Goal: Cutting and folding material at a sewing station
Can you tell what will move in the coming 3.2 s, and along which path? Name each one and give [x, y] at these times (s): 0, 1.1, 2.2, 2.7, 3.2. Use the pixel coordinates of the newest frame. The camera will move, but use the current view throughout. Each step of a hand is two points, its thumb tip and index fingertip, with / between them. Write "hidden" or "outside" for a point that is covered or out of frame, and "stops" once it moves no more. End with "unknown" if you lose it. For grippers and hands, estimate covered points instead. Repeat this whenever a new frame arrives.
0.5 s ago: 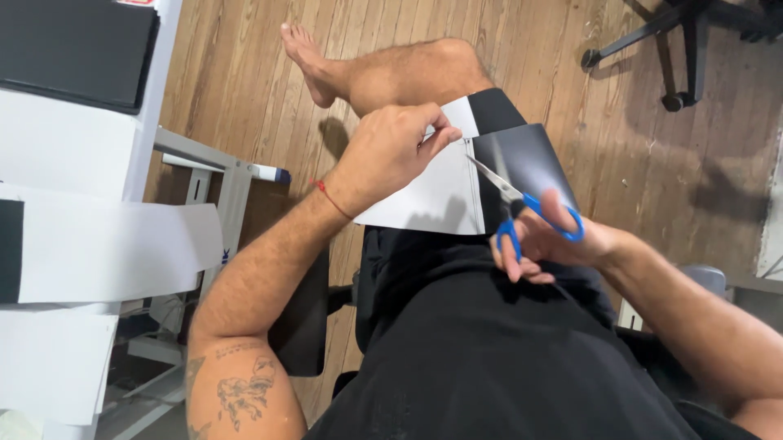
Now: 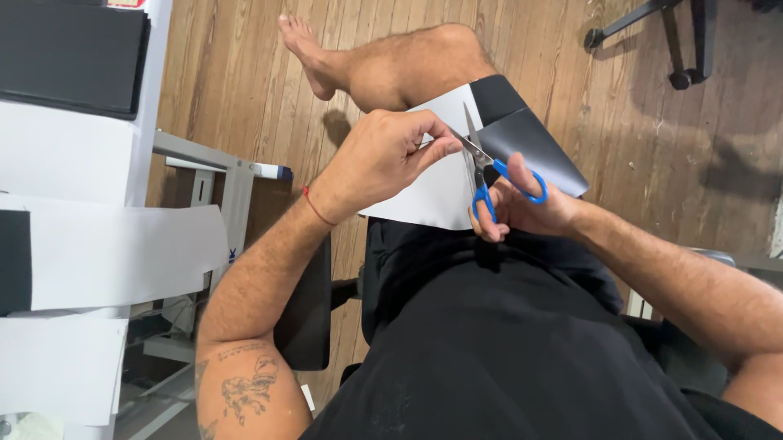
blue-handled scissors: [487, 165] [592, 101] [661, 99] hidden hidden
black and white stitched sheet: [471, 174] [506, 174] [506, 174] [514, 169] [518, 161]
left hand: [458, 142]/[449, 146] [523, 103]/[525, 121] [533, 111]/[536, 76] [513, 158]/[486, 118] [510, 158]/[503, 149]
right hand: [521, 154]/[493, 238] [530, 165]/[563, 107] [577, 125]/[619, 99] unknown

